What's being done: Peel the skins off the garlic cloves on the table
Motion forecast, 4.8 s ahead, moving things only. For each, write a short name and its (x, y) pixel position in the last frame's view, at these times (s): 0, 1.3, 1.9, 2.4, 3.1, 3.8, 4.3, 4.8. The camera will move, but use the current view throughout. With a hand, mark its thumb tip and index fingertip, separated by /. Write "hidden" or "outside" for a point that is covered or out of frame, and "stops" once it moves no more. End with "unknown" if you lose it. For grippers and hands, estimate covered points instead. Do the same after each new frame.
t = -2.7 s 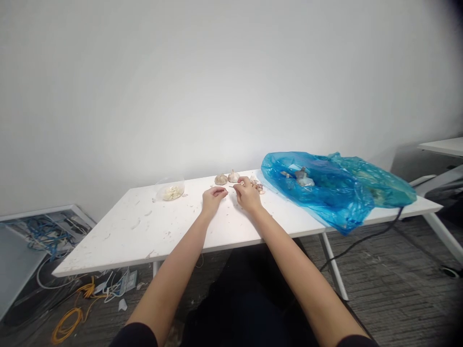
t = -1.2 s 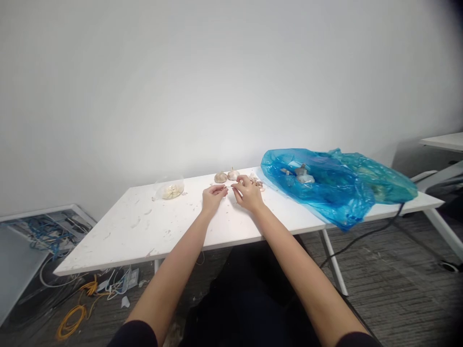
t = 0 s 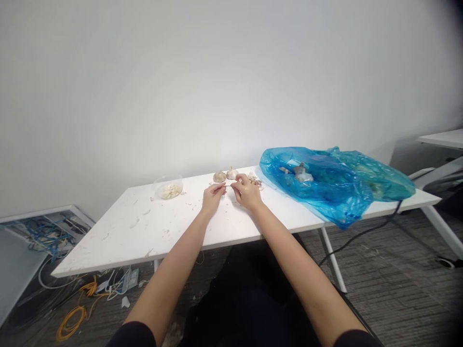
garlic clove: (225, 185) (226, 186) (226, 185) (227, 186) (239, 209) (237, 222) (239, 225) (239, 225)
small metal knife: (231, 185) (231, 188) (230, 185) (231, 185) (246, 209) (250, 226) (249, 228) (248, 229)
left hand: (227, 188)/(226, 184) (225, 188)/(225, 185) (227, 187)/(225, 184) (227, 187)/(223, 186) (240, 215)/(236, 208) (237, 226)/(235, 217) (238, 232)/(235, 223) (239, 229)/(237, 226)
right hand: (234, 187)/(232, 187) (234, 189)/(232, 190) (233, 188)/(231, 187) (234, 187)/(231, 187) (252, 219)/(246, 207) (255, 232)/(249, 223) (254, 236)/(248, 226) (256, 234)/(246, 227)

